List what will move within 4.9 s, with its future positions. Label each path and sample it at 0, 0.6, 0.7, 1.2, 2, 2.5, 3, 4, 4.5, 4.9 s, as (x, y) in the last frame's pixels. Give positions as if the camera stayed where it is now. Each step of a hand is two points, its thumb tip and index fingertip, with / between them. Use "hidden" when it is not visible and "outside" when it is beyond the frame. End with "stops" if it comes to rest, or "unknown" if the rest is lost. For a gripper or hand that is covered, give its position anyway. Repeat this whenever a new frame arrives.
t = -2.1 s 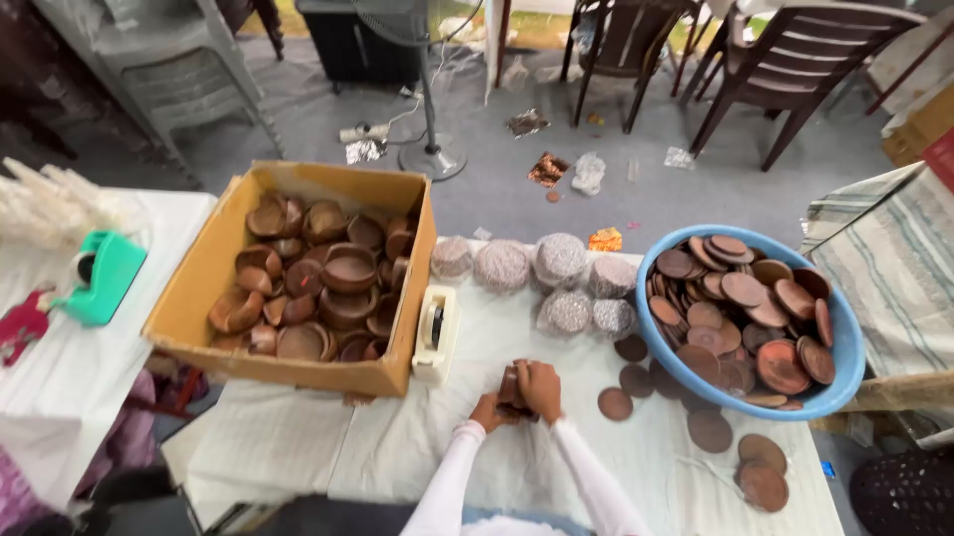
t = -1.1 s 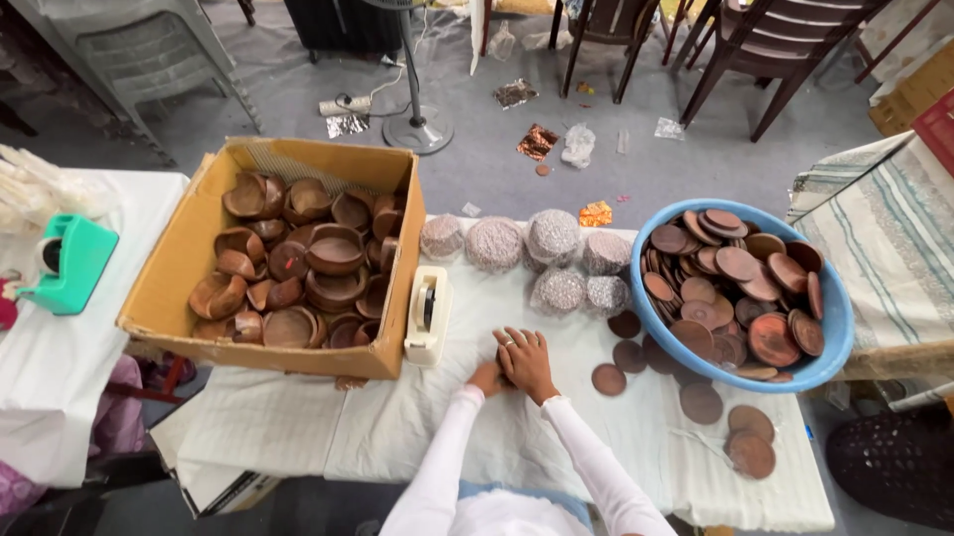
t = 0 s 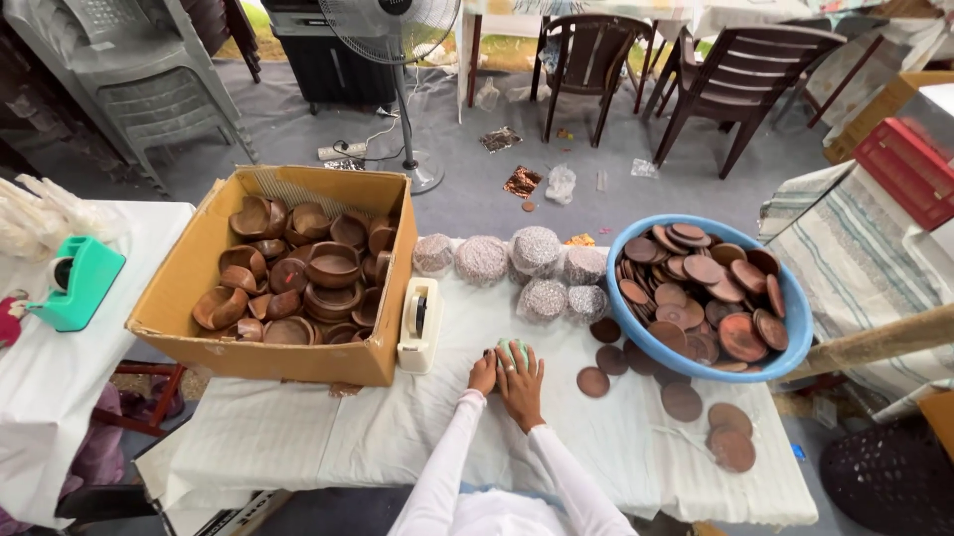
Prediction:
small pale green cloth: (510, 354) (503, 342) (504, 343) (502, 341) (498, 338) (504, 344) (509, 350) (514, 355) hidden hidden
left hand: (495, 343)/(497, 353) (486, 340)/(491, 344) (490, 345)/(493, 350) (491, 359)/(492, 349) (494, 373)/(492, 357) (500, 373)/(491, 359) (497, 379)/(495, 366) (494, 376)/(488, 366) (497, 351)/(491, 355) (498, 357)/(492, 361)
right hand: (499, 370)/(500, 346) (493, 366)/(489, 342) (495, 370)/(493, 344) (487, 344)/(487, 331) (490, 364)/(484, 340) (497, 328)/(500, 334) (501, 382)/(500, 353) (505, 365)/(503, 339) (500, 345)/(501, 329) (498, 341)/(496, 332)

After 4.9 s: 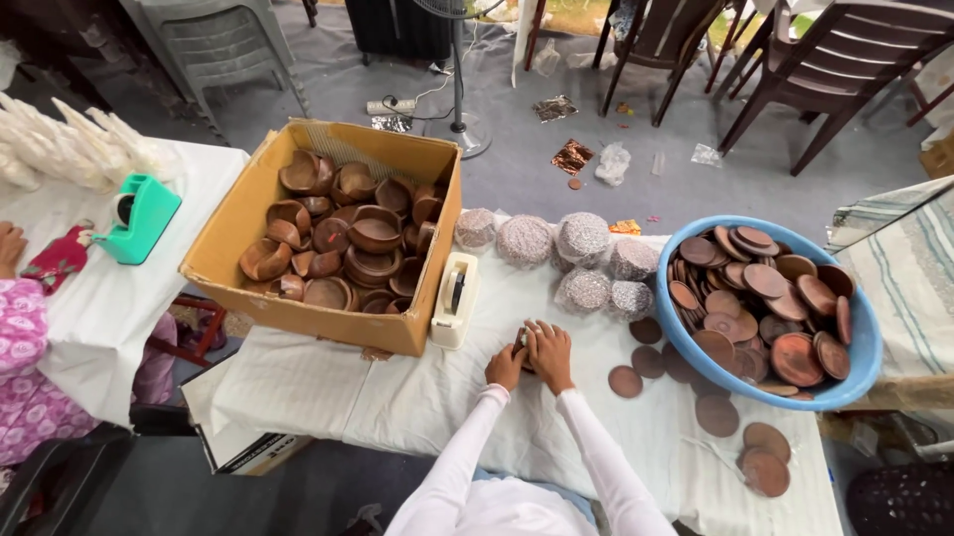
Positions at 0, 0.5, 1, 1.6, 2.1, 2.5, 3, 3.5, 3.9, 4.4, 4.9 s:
small pale green cloth: hidden hidden (529, 340) (539, 344) (548, 348) (543, 356) (555, 346) (516, 338) (522, 322) (536, 347) (531, 334)
left hand: (528, 349)/(521, 351) (529, 370)/(528, 360) (519, 361)/(522, 346) (526, 368)/(525, 359) (531, 367)/(530, 356) (513, 347)/(526, 346) (509, 345)/(520, 343) (502, 346)/(525, 343) (533, 363)/(530, 350) (525, 358)/(520, 341) (538, 364)/(521, 339)
right hand: (531, 334)/(529, 323) (526, 328)/(528, 317) (519, 369)/(518, 340) (519, 330)/(522, 337) (542, 365)/(541, 345) (547, 360)/(549, 337) (560, 345)/(561, 332) (512, 356)/(506, 336) (512, 324)/(516, 315) (531, 348)/(546, 326) (519, 316)/(524, 311)

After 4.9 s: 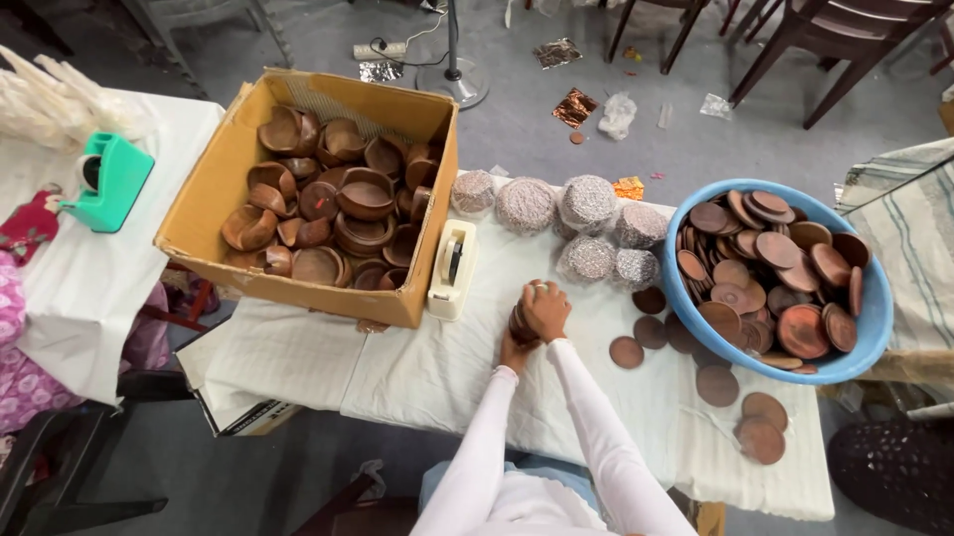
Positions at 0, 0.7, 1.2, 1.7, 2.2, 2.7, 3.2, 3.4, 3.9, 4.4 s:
stack of round wooden coasters: (531, 319) (534, 315) (536, 314) (541, 310) (548, 308) (541, 317) (545, 312) (542, 313) (551, 304) (540, 305)
small pale green cloth: (538, 308) (532, 289) (538, 297) (544, 305) (570, 313) (529, 314) hidden hidden hidden (537, 296)
left hand: (543, 337)/(525, 311) (541, 330)/(530, 307) (547, 335)/(531, 309) (531, 318)/(536, 304) (555, 337)/(520, 293) (556, 338)/(529, 303) (551, 324)/(532, 307) (556, 332)/(533, 306) (548, 324)/(532, 303) (555, 326)/(530, 305)
right hand: (525, 290)/(530, 284) (515, 303)/(515, 283) (555, 294)/(561, 290) (521, 313)/(533, 286) (556, 334)/(560, 302) (525, 300)/(527, 277) (530, 299)/(539, 275) (529, 286)/(539, 270) (564, 309)/(581, 300) (539, 281)/(548, 266)

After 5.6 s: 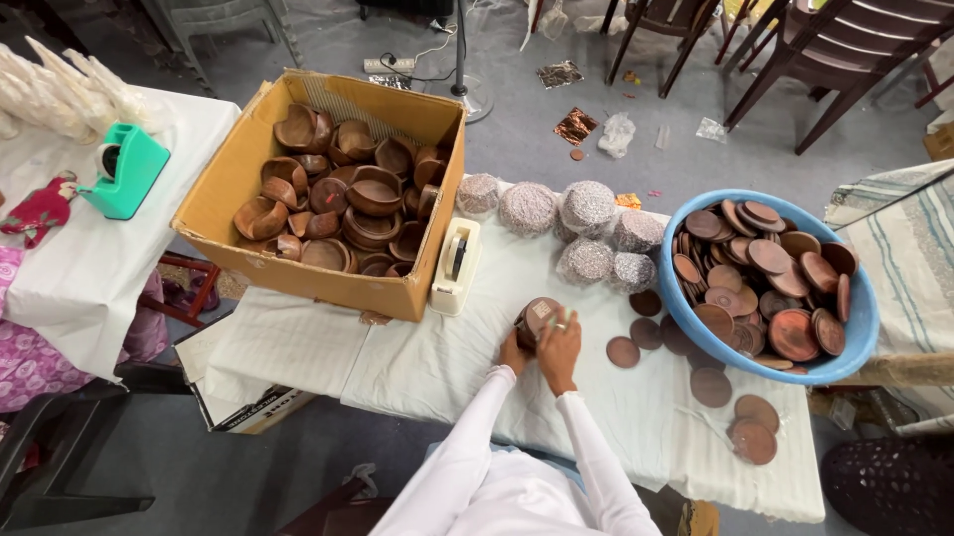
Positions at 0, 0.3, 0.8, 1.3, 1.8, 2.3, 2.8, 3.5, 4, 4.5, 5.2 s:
stack of round wooden coasters: (540, 323) (539, 328) (544, 332) (547, 331) (544, 329) (549, 332) (549, 333) (549, 339) (548, 334) (556, 339) (557, 336)
left hand: (539, 343)/(526, 322) (545, 343)/(526, 319) (556, 359)/(532, 328) (546, 344)/(536, 325) (552, 348)/(541, 331) (547, 352)/(543, 340) (551, 361)/(543, 341) (549, 366)/(542, 346) (553, 359)/(543, 344) (554, 350)/(552, 335) (563, 364)/(551, 345)
right hand: (545, 321)/(562, 304) (519, 317)/(525, 295) (555, 321)/(568, 309) (528, 321)/(532, 298) (536, 305)/(546, 291) (522, 325)/(525, 303) (555, 328)/(570, 307) (557, 332)/(572, 313) (551, 303)/(555, 304) (532, 344)/(542, 318) (582, 320)/(583, 314)

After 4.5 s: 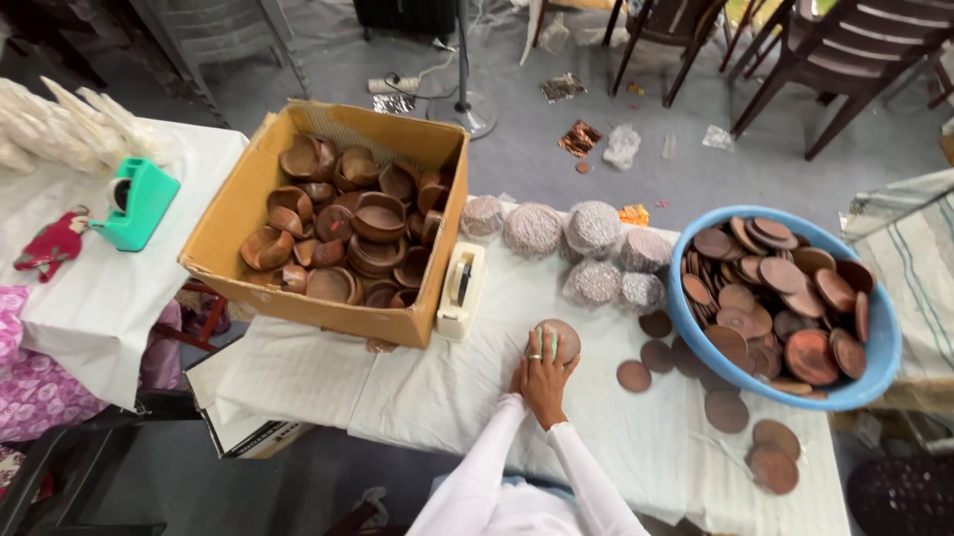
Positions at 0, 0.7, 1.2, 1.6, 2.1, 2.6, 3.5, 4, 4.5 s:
small pale green cloth: (546, 342) hidden hidden hidden (547, 350) hidden hidden (564, 335) hidden
left hand: (551, 359)/(549, 344) (560, 373)/(549, 354) (559, 381)/(550, 371) (561, 389)/(546, 362) (550, 379)/(547, 369) (558, 379)/(545, 357) (548, 384)/(537, 366) stops
right hand: (527, 355)/(536, 329) (578, 329)/(579, 322) (521, 338)/(526, 319) (574, 331)/(571, 341) (523, 360)/(528, 335) (549, 314)/(553, 318) (507, 334)/(512, 331) (555, 335)/(576, 322) (525, 332)/(528, 318)

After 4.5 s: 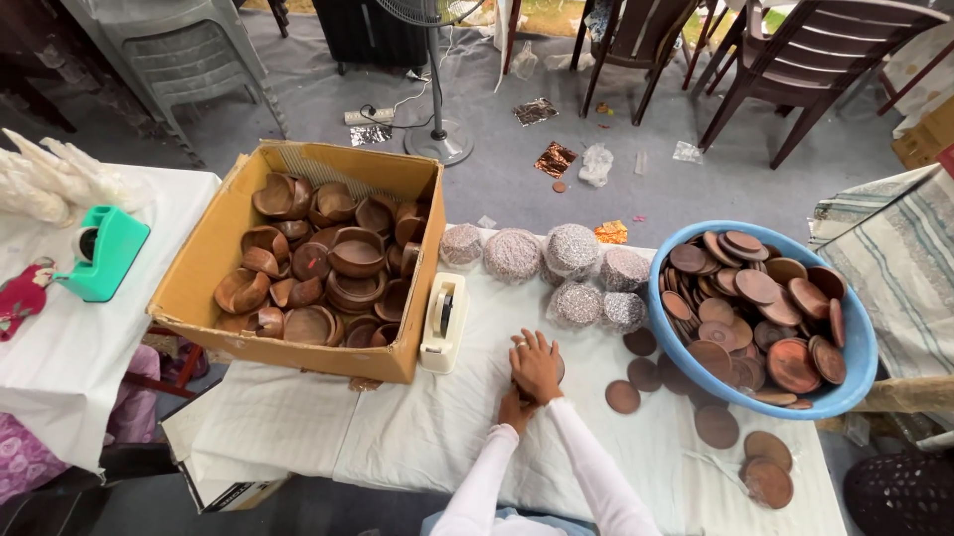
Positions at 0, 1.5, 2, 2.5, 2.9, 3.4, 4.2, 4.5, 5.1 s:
stack of round wooden coasters: (537, 375) (521, 381) (521, 380) (526, 384) (518, 384) (523, 372) (527, 388) (529, 385) (514, 382)
left hand: (543, 399)/(533, 386) (505, 393)/(518, 396) (518, 390)/(527, 391) (525, 396)/(528, 387) (506, 396)/(509, 407) (516, 374)/(507, 352) (512, 389)/(504, 361) (519, 389)/(507, 360) (507, 380)/(495, 358)
right hand: (511, 350)/(514, 336) (551, 362)/(540, 373) (523, 364)/(541, 344) (505, 383)/(529, 358) (531, 365)/(539, 355) (524, 383)/(542, 359) (512, 383)/(519, 357) (552, 366)/(562, 352) (513, 389)/(520, 361)

